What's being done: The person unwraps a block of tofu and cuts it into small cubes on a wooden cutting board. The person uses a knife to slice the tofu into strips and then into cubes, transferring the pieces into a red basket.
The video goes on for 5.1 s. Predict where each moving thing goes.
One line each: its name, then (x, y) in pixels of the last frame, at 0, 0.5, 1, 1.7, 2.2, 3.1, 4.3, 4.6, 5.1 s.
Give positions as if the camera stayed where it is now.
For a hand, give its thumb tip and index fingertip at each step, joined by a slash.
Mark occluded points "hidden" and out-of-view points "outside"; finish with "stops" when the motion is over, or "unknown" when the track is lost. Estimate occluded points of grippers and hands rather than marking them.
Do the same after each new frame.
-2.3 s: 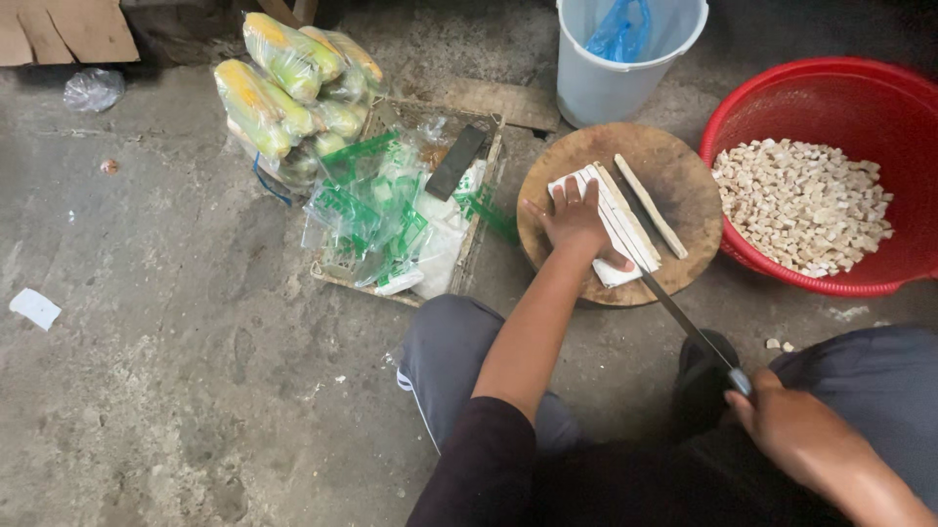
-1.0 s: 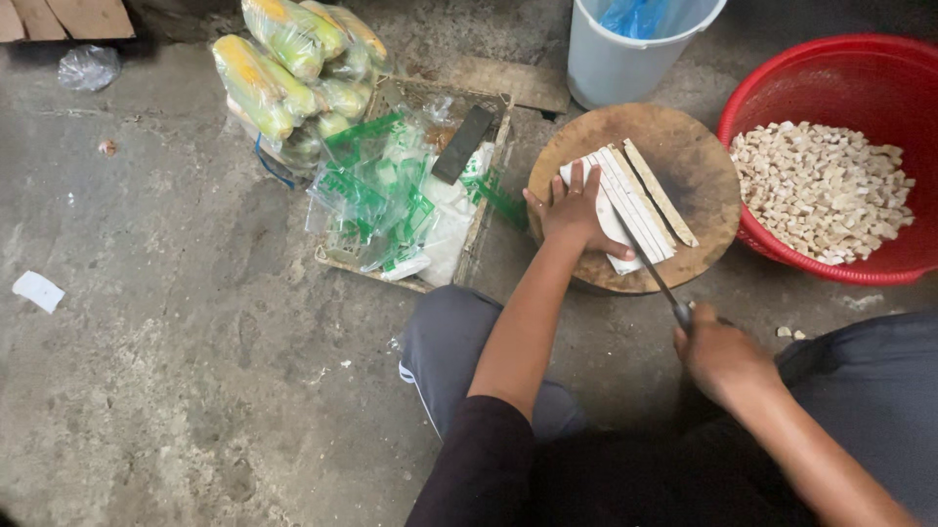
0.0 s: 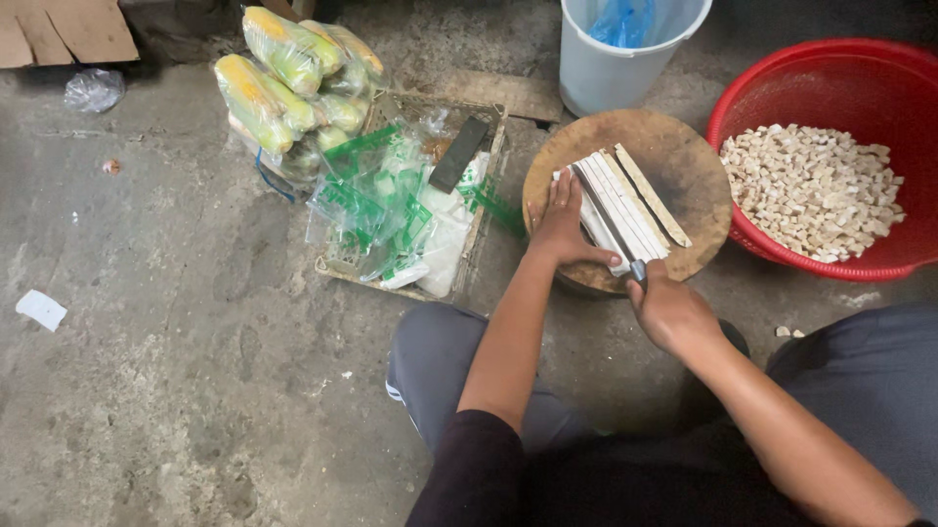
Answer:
large kitchen knife: (620, 243) (638, 273) (737, 340) (615, 245) (606, 233) (712, 379) (693, 182) stops
left hand: (613, 269)/(569, 176) (612, 274)/(579, 178) (612, 279)/(572, 181) (612, 279)/(566, 188) (608, 274)/(568, 185) (609, 282)/(566, 189) (558, 186)/(558, 199) stops
right hand: (632, 284)/(655, 274) (651, 314)/(673, 307) (772, 410)/(790, 401) (628, 283)/(648, 269) (619, 270)/(642, 264) (753, 448)/(771, 447) (641, 193)/(638, 184) (626, 201)/(631, 188) (621, 206)/(629, 193)

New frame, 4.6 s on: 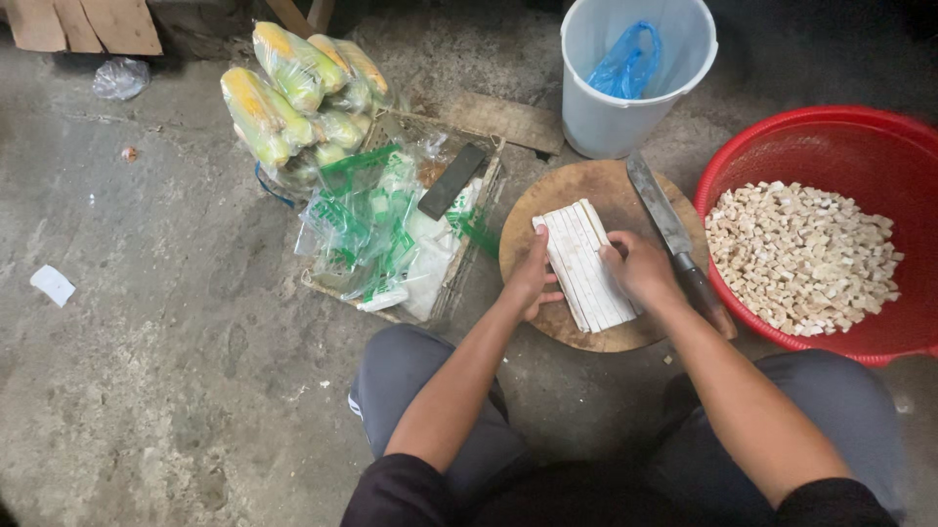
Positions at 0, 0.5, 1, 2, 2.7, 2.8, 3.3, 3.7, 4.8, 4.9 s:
large kitchen knife: (676, 243) (676, 243) (676, 243) (676, 243) (676, 243) (676, 243) (676, 236) (649, 277) stops
white tofu block sliced into strips: (586, 266) (586, 267) (589, 274) (562, 277) (564, 255) stops
left hand: (542, 229)/(546, 239) (539, 230)/(545, 240) (549, 232)/(552, 251) (605, 271)/(552, 243) (599, 287)/(596, 223) (598, 289)/(593, 221) (614, 282)/(585, 221) (617, 287)/(585, 211) (611, 279)/(617, 252) (611, 278)/(613, 247)
right hand: (609, 252)/(616, 237) (603, 256)/(615, 242) (612, 263)/(610, 264) (598, 278)/(595, 283) (565, 297)/(569, 279) (558, 302)/(562, 282) (678, 290)/(693, 241) (658, 313)/(670, 285) stops

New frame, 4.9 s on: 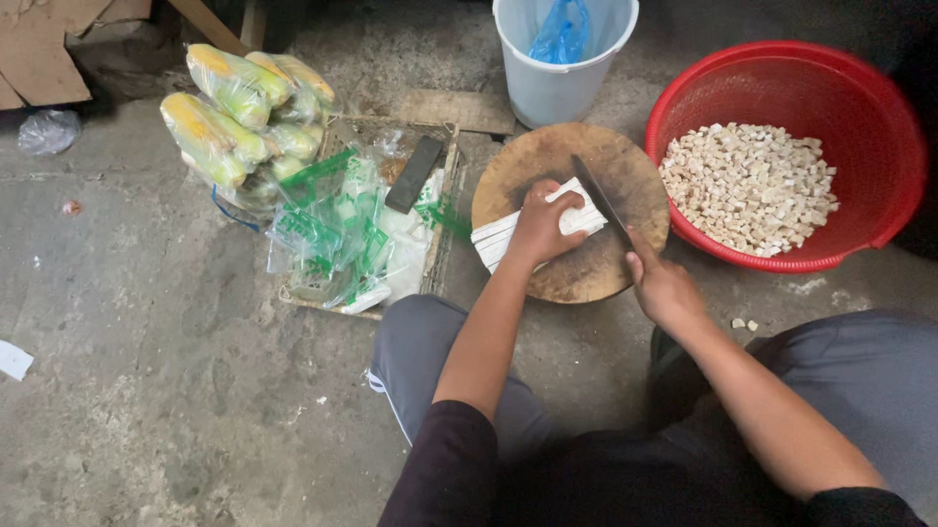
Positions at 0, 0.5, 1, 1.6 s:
large kitchen knife: (619, 227) (607, 232) (597, 225) (616, 233)
right hand: (628, 260)/(631, 233) (623, 282)/(621, 245) (614, 268)/(610, 232) (633, 265)/(631, 235)

